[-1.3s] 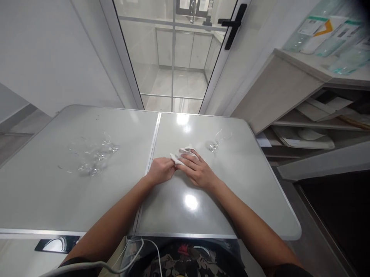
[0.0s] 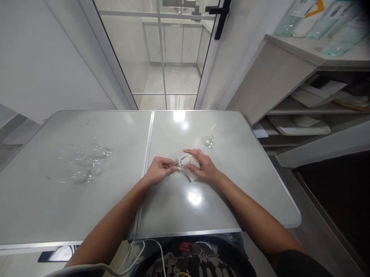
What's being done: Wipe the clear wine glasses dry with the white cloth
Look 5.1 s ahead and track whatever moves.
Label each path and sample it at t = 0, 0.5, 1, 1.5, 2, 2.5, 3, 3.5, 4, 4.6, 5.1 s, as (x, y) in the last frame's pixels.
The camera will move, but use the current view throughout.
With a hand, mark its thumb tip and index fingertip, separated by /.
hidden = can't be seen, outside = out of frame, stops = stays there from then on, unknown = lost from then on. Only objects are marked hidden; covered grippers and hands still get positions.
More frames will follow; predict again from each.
white cloth: (190, 165) (187, 162) (209, 142) (186, 158) (177, 153) (188, 166) (183, 165) (194, 167) (189, 166) (180, 170) (186, 163)
clear wine glass: (185, 162) (181, 159) (179, 155) (186, 167) (177, 159) (182, 167) (181, 168) (184, 167) (183, 165) (173, 167) (177, 165)
left hand: (179, 167)/(177, 168) (174, 164)/(173, 163) (173, 161)/(172, 163) (178, 170)/(177, 169) (173, 159)/(170, 168) (178, 170)/(177, 172) (176, 168)/(173, 173) (181, 170)/(178, 175) (179, 170)/(178, 172) (164, 153)/(165, 163) (163, 154)/(164, 163)
right hand: (187, 166)/(183, 151) (190, 159)/(185, 144) (205, 154)/(209, 136) (190, 153)/(184, 159) (180, 168)/(171, 156) (182, 159)/(183, 165) (181, 175)/(177, 166) (188, 178)/(183, 162) (183, 172)/(182, 164) (177, 180)/(175, 170) (181, 163)/(181, 159)

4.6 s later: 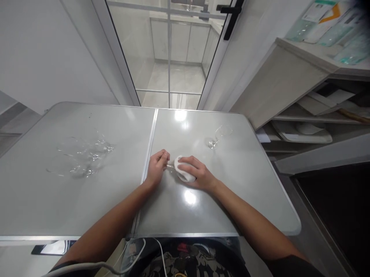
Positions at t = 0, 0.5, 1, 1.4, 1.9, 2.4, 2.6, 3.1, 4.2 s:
white cloth: (183, 170) (190, 164) (189, 170) (197, 157) (188, 161) (179, 166) (185, 166) (179, 168) (183, 168)
clear wine glass: (176, 167) (180, 165) (180, 168) (186, 162) (177, 162) (168, 163) (175, 158) (171, 163) (173, 163)
left hand: (168, 152)/(168, 162) (167, 154)/(167, 163) (172, 159)/(171, 167) (171, 153)/(169, 162) unknown
right hand: (180, 180)/(178, 170) (185, 164)/(184, 159) (181, 174)/(182, 169) (202, 155)/(195, 150) unknown

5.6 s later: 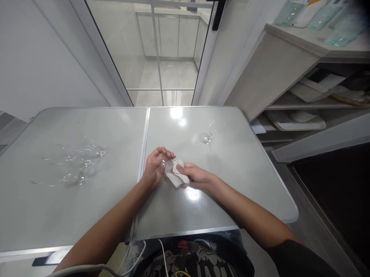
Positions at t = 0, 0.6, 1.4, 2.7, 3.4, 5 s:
white cloth: (177, 173) (178, 160) (183, 156) (181, 162) (175, 171) (199, 162)
clear wine glass: (167, 164) (156, 156) (173, 174) (164, 164) (157, 163) (215, 141)
left hand: (163, 156)/(165, 154) (154, 152)/(151, 150) (183, 183)/(179, 177) (175, 169)/(166, 160) (168, 163)/(161, 155) unknown
right hand: (174, 164)/(174, 176) (189, 148)/(182, 157) (178, 160)/(181, 159) (175, 163)/(173, 159) (182, 181)/(166, 170) (206, 169)/(207, 153)

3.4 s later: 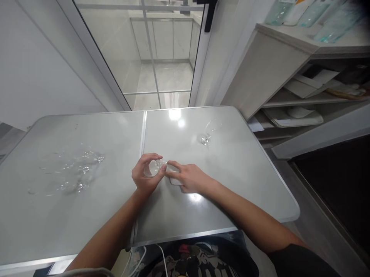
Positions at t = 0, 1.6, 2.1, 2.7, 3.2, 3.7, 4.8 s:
white cloth: (174, 174) (198, 164) (198, 162) (186, 164) (180, 167) (171, 171) (175, 167)
clear wine glass: (155, 167) (214, 141) (212, 140) stops
right hand: (181, 183)/(165, 173) (204, 170)/(205, 154) (205, 169)/(206, 151) (185, 168)/(187, 162) (181, 165)/(185, 165) (174, 176)/(175, 159) (183, 166)/(178, 158)

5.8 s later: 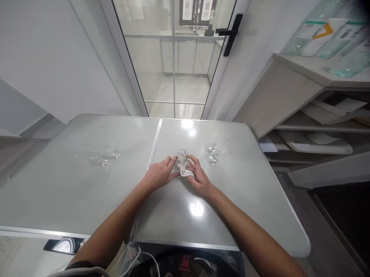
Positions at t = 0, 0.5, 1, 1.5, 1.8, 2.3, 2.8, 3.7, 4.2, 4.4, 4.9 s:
white cloth: (184, 163) (185, 173) (189, 165) (184, 168) (188, 174) (184, 175) (183, 178) (185, 168) stops
clear wine glass: (175, 165) (177, 174) (182, 166) (176, 169) (179, 170) (178, 169) (177, 171) (179, 167) stops
left hand: (179, 172)/(177, 160) (185, 181)/(182, 168) (183, 171)/(183, 161) (176, 173)/(178, 162) (175, 172)/(178, 165) (175, 172)/(177, 163) (175, 172)/(177, 165) (173, 170)/(179, 163) (170, 169)/(175, 162) (172, 169)/(176, 162) (176, 172)/(177, 163)
right hand: (185, 176)/(184, 156) (185, 178)/(181, 162) (186, 166)/(187, 157) (185, 179)/(178, 166) (192, 174)/(185, 154) (185, 176)/(179, 162) (186, 180)/(175, 168) (184, 168)/(185, 153) (186, 168)/(185, 155) (186, 172)/(182, 156) (184, 169)/(183, 156)

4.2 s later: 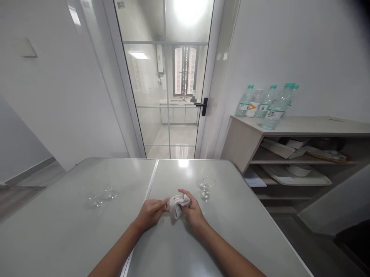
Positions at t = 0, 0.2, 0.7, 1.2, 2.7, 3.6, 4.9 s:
white cloth: (179, 204) (178, 204) (179, 204) (177, 210) (181, 205) (179, 215) (179, 204)
clear wine glass: (172, 204) (173, 202) (174, 205) (172, 209) (175, 210) (173, 216) (173, 208)
left hand: (166, 207)/(170, 198) (167, 207)/(171, 199) (171, 210)/(172, 201) (168, 210)/(171, 202) (171, 214)/(175, 206) (171, 220)/(170, 216) (171, 212)/(171, 208)
right hand: (180, 204)/(179, 191) (180, 209)/(176, 191) (178, 205)/(177, 192) (178, 214)/(172, 198) (180, 201)/(178, 191) (181, 219)/(173, 207) (180, 210)/(178, 191)

